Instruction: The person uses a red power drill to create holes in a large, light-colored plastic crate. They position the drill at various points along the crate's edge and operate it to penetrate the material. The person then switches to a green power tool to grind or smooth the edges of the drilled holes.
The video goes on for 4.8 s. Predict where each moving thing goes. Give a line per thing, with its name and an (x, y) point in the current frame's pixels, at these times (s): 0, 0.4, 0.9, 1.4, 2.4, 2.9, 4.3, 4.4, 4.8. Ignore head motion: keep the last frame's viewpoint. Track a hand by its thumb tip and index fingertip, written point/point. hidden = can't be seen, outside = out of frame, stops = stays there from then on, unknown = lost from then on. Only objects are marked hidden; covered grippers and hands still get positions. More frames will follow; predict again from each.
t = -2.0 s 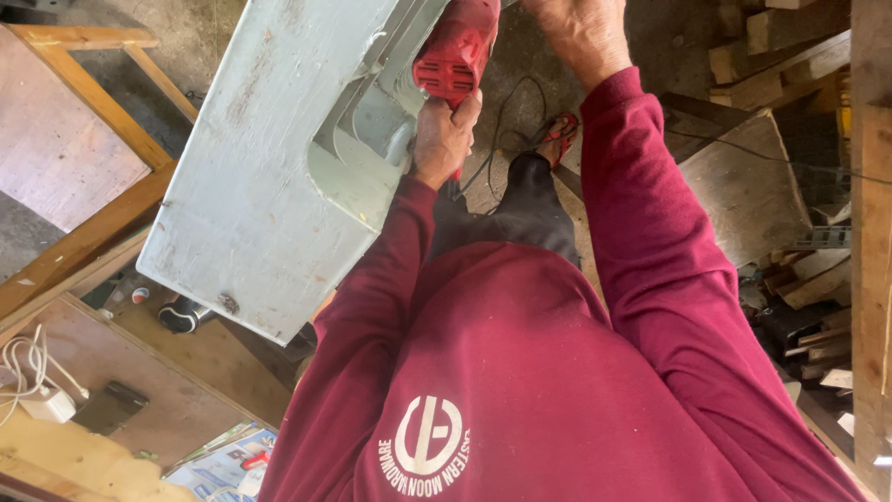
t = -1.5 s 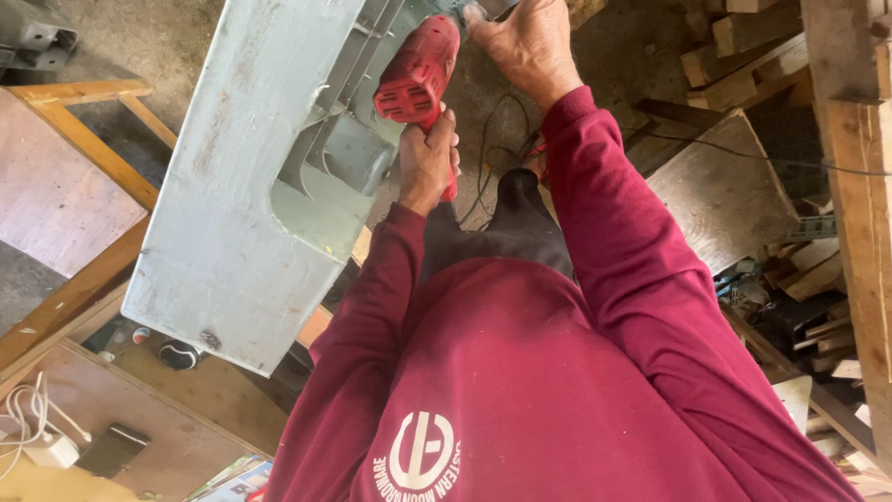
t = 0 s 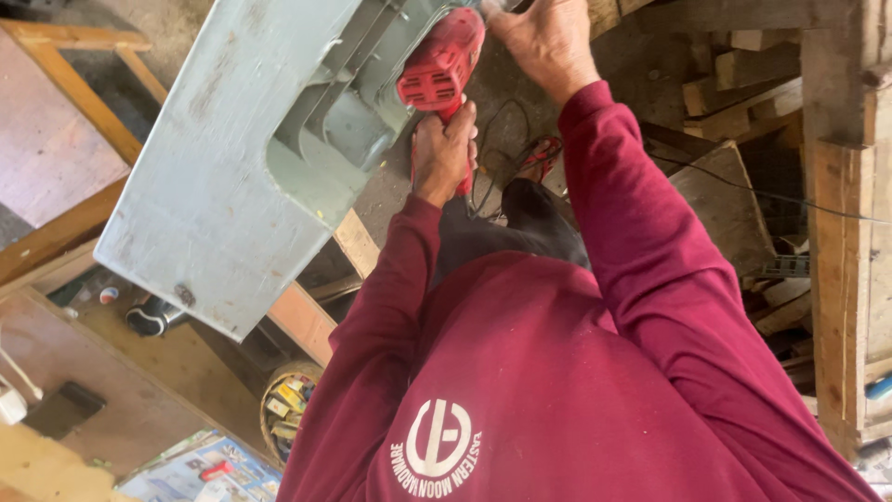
large pale gray plastic crate: hidden (266, 114) (272, 113) (270, 149) (298, 164) stops
left hand: (471, 103)/(471, 105) (474, 102)/(474, 107) (476, 109)/(473, 111) (476, 114)/(473, 118) (459, 119)/(459, 115) (459, 117)/(456, 111) stops

